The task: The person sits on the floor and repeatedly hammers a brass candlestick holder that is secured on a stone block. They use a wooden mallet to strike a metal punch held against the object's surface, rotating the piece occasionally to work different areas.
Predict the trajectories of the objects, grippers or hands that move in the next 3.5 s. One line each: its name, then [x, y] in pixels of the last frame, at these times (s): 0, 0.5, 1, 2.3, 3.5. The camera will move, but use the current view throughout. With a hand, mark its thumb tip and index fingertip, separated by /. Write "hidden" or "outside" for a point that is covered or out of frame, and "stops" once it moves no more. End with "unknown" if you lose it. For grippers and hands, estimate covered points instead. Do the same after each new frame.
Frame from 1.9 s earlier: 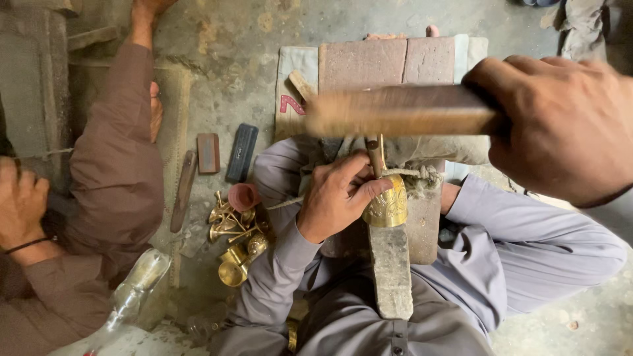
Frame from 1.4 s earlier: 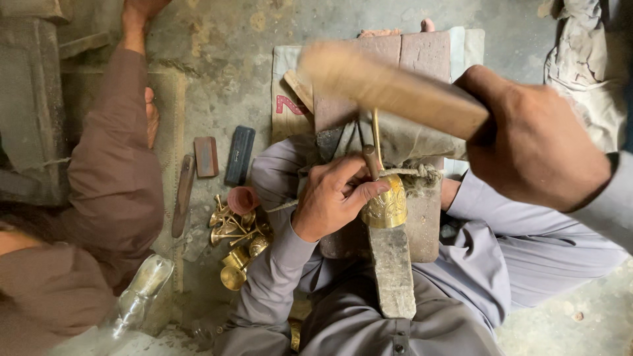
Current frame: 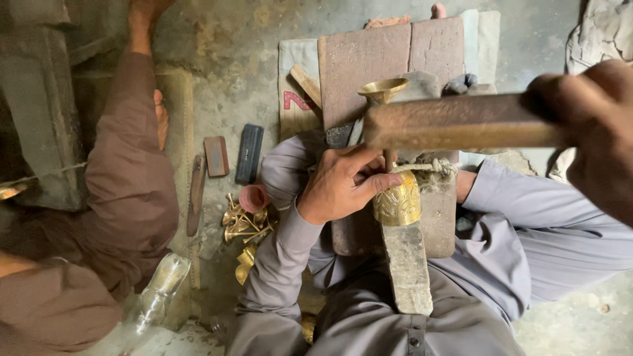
wooden mallet stick: [490, 122] [490, 122] [487, 122] [602, 243] [597, 216]
metal punch: [390, 161] [391, 160] [384, 160] [305, 221] [398, 168]
left hand: [398, 180]/[391, 157] [401, 181]/[396, 162] [395, 182]/[389, 165] [323, 226]/[313, 215] [415, 188]/[404, 160]
right hand: [561, 119]/[539, 93] [567, 117]/[539, 93] [561, 118]/[544, 89] [553, 248]/[566, 250] [555, 241]/[579, 234]

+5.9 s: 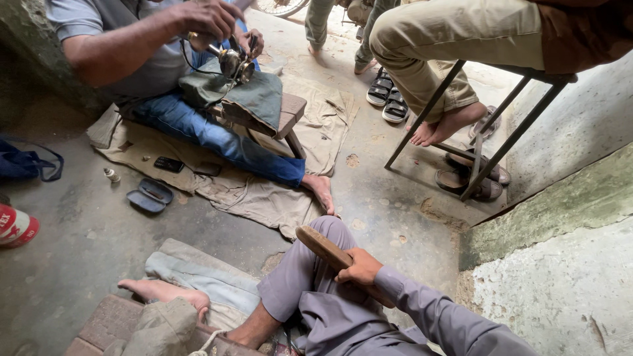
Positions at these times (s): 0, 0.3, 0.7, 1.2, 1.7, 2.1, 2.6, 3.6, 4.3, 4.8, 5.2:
wooden mallet stick: [342, 263] [340, 261] [342, 258] [340, 246] [306, 234] [194, 265] [137, 306] [156, 262] [202, 281] [200, 280] [182, 279]
right hand: [338, 279]/[338, 269] [334, 276]/[333, 267] [335, 273]/[335, 264] [334, 261]/[341, 254] [306, 261]/[307, 240] [215, 261]/[190, 252] [169, 276]/[116, 283] [185, 292]/[166, 261] [230, 256]/[189, 260] [228, 257]/[180, 257] [211, 259]/[168, 257]

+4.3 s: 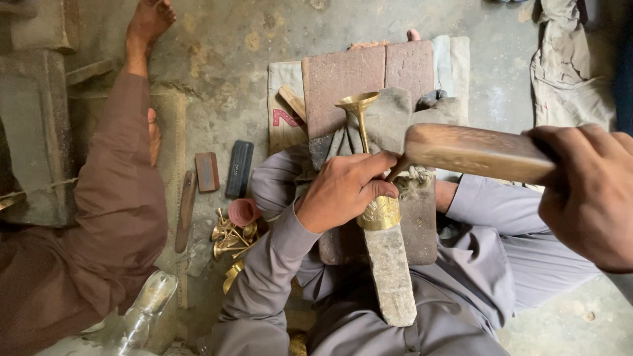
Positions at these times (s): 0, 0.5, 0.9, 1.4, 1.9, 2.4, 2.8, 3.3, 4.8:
wooden mallet stick: [504, 158] [514, 158] [509, 141] [564, 136] [517, 150] [515, 165] [563, 150] [561, 142] [556, 121]
metal punch: [395, 171] [394, 167] [393, 165] [403, 172] [396, 165] [402, 178] [404, 173] [380, 162] [382, 160]
left hand: [399, 190]/[399, 156] [400, 192]/[392, 163] [402, 191]/[391, 162] [401, 193]/[404, 165] [401, 190]/[391, 162] [406, 195]/[404, 168] [405, 196]/[402, 167] [389, 187]/[376, 161] [396, 183]/[378, 157]
right hand: [561, 175]/[538, 134] [565, 175]/[552, 126] [559, 159]/[548, 113] [569, 178]/[546, 138] [564, 170]/[551, 131] [563, 183]/[549, 145] [562, 177]/[572, 133] [591, 162]/[595, 124] [565, 149]/[568, 97]

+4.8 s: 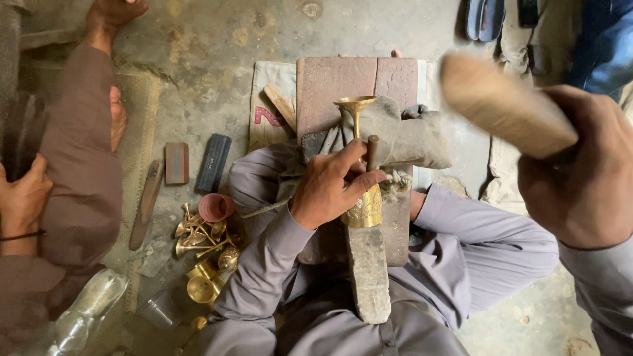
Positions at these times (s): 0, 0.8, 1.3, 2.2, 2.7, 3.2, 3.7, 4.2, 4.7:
wooden mallet stick: [529, 121] [471, 109] [478, 133] [538, 204] [538, 194] [404, 148] [416, 168] [456, 157] [490, 175]
metal punch: [372, 155] [371, 154] [388, 162] [414, 184] [345, 168] hidden hidden hidden [397, 172]
left hand: [385, 177]/[369, 153] [385, 172]/[364, 159] [393, 181]/[386, 157] [396, 195]/[415, 177] [369, 177]/[354, 177] [359, 183]/[346, 176] [352, 179]/[340, 167] [375, 191]/[364, 173] [399, 187]/[393, 169]
right hand: [535, 146]/[540, 100] [508, 112]/[494, 88] [522, 146]/[513, 106] [490, 222]/[497, 213] [503, 213]/[529, 188] [454, 134]/[452, 94] [475, 166]/[466, 118] [514, 163]/[509, 116] [522, 188]/[516, 168]

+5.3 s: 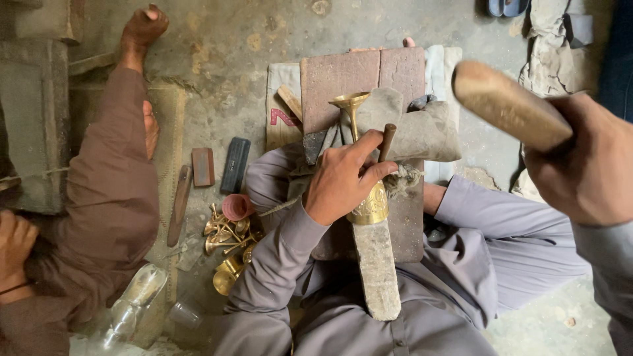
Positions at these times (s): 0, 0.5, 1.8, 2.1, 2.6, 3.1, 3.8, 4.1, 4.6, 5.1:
wooden mallet stick: [529, 117] [474, 111] [470, 116] [506, 98] [567, 221] [500, 271] [411, 297] [411, 297] [425, 286] [436, 277]
metal punch: [385, 146] [385, 144] [382, 150] [383, 147] [299, 183] [299, 213] [327, 194] [317, 208] [311, 216] [297, 234]
engraved brass goblet-shaped candlestick holder: [370, 201] [370, 201] [370, 201] [370, 201] [370, 201] [370, 201] [347, 202] [342, 211] [352, 225] [349, 183]
left hand: [395, 166]/[380, 139] [393, 165]/[376, 144] [391, 168]/[376, 145] [393, 167]/[378, 142] [314, 190]/[306, 181] [314, 221]/[309, 215] [342, 211]/[337, 192] [335, 215]/[328, 195] [330, 223]/[325, 206] [313, 239]/[302, 225]
right hand: [533, 139]/[545, 113] [511, 124]/[497, 101] [517, 129]/[497, 105] [508, 125]/[503, 96] [527, 255]/[549, 237] [473, 270]/[500, 267] [347, 213]/[374, 186] [358, 212]/[366, 187] [379, 229]/[389, 192] [423, 278]/[446, 270]

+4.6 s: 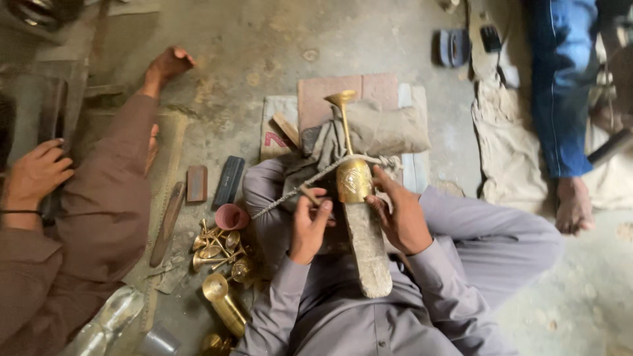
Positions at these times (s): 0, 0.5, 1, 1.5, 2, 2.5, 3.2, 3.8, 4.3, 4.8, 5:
wooden mallet stick: [414, 271] [424, 268] [452, 254] [492, 192] [485, 169] [492, 153] [476, 149] [472, 157] [477, 143] [467, 150] [466, 156]
metal punch: [313, 199] [301, 209] [349, 175] [397, 151] [390, 144] [390, 152] [387, 154] [386, 158] [384, 161] stops
engraved brass goblet-shaped candlestick holder: [353, 175] [352, 138] stops
left hand: [329, 203]/[325, 192] [315, 212]/[305, 204] [365, 177]/[356, 151] [402, 168]/[399, 141] [393, 162]/[387, 133] [388, 170]/[389, 139] [384, 174]/[384, 149] [385, 175]/[383, 151] stops
right hand: [372, 199]/[380, 168] [412, 272]/[432, 265] [459, 257]/[459, 246] [478, 214]/[490, 200] [473, 200]/[483, 178] [483, 180]/[491, 152] [481, 173]/[474, 139] [478, 179]/[470, 143] [477, 177]/[474, 140] [486, 174]/[477, 139] [484, 181]/[475, 146]

